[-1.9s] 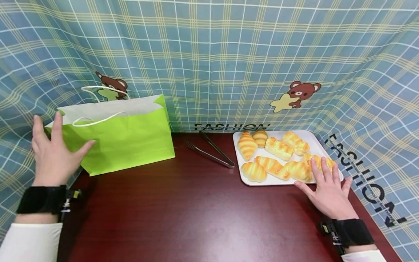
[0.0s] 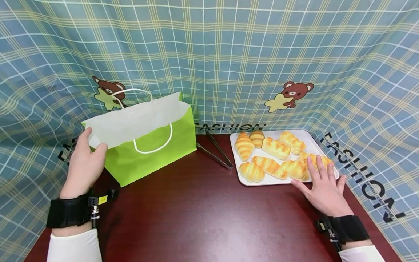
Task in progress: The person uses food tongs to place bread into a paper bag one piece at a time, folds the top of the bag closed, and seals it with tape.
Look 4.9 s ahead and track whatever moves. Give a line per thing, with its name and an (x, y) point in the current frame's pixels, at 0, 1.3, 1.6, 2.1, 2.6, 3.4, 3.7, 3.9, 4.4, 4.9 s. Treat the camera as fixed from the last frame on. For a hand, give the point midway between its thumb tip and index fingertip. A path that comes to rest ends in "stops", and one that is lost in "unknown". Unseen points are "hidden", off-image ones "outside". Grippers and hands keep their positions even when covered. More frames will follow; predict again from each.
metal food tongs: (214, 152) (214, 152) (210, 148) (211, 142) (243, 134) (261, 152) (261, 153) (261, 153) (263, 151) (266, 148)
striped croissant: (244, 146) (244, 146) (244, 146) (244, 146) (244, 146) (244, 146) (244, 146) (244, 146) (244, 142) (246, 137)
right hand: (303, 171) (224, 148) (215, 149) (220, 147) (250, 140) (271, 163) (269, 165) (269, 165) (273, 163) (276, 158)

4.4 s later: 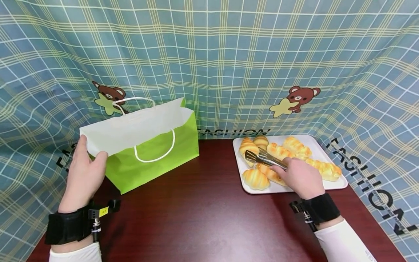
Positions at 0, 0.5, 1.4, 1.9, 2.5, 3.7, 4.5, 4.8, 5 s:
metal food tongs: (268, 159) (271, 155) (265, 148) (252, 131) (217, 103) (174, 116) (178, 124) (180, 125) (182, 124)
striped croissant: (249, 150) (250, 146) (236, 130) (212, 114) (175, 108) (161, 134) (170, 134) (171, 136) (174, 135)
right hand: (278, 170) (281, 166) (277, 158) (264, 138) (232, 101) (188, 102) (191, 110) (193, 111) (196, 114)

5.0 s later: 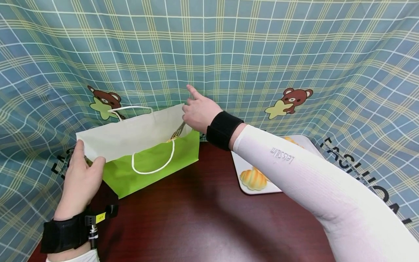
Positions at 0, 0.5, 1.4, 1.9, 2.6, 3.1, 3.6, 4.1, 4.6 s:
metal food tongs: (180, 128) (181, 129) (184, 128) (184, 128) (190, 121) (205, 117) (230, 104) (267, 106) (301, 121)
right hand: (194, 117) (193, 120) (193, 122) (195, 121) (198, 117) (215, 111) (243, 104) (280, 109) (315, 128)

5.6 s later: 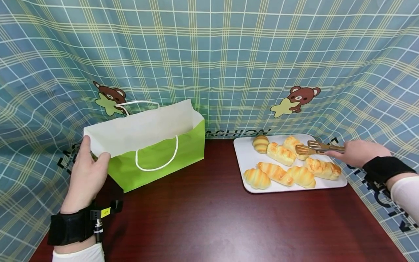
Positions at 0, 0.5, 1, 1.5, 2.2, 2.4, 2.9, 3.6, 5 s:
metal food tongs: (324, 148) (322, 151) (320, 151) (321, 151) (322, 150) (323, 150) (325, 147) (322, 141) (311, 137)
ridged oblong bread roll: (295, 147) (295, 147) (295, 147) (296, 147) (297, 146) (297, 146) (299, 144) (294, 136) (282, 131)
right hand: (340, 159) (338, 161) (336, 160) (336, 160) (337, 155) (338, 156) (340, 154) (338, 148) (327, 142)

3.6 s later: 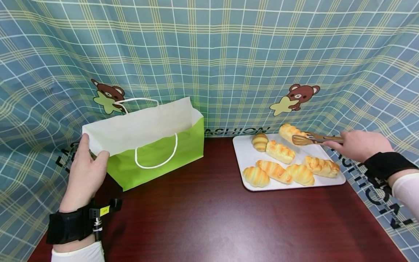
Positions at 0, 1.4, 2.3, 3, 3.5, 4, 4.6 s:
metal food tongs: (321, 139) (310, 135) (295, 133) (286, 127) (274, 106) (239, 95) (191, 107)
ridged oblong bread roll: (293, 135) (281, 129) (264, 132) (254, 125) (238, 105) (202, 99) (161, 116)
right hand: (337, 146) (326, 140) (314, 142) (307, 135) (294, 114) (262, 101) (210, 107)

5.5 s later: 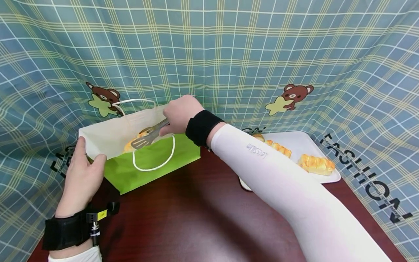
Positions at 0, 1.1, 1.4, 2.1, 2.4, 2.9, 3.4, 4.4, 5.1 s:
metal food tongs: (153, 133) (147, 142) (147, 142) (150, 145) (151, 145) (155, 140) (157, 134) (175, 121) (207, 106)
ridged oblong bread roll: (136, 143) (137, 150) (139, 150) (142, 153) (145, 153) hidden hidden hidden hidden
right hand: (168, 129) (159, 141) (160, 143) (163, 146) (164, 146) (168, 143) (171, 137) (191, 119) (220, 109)

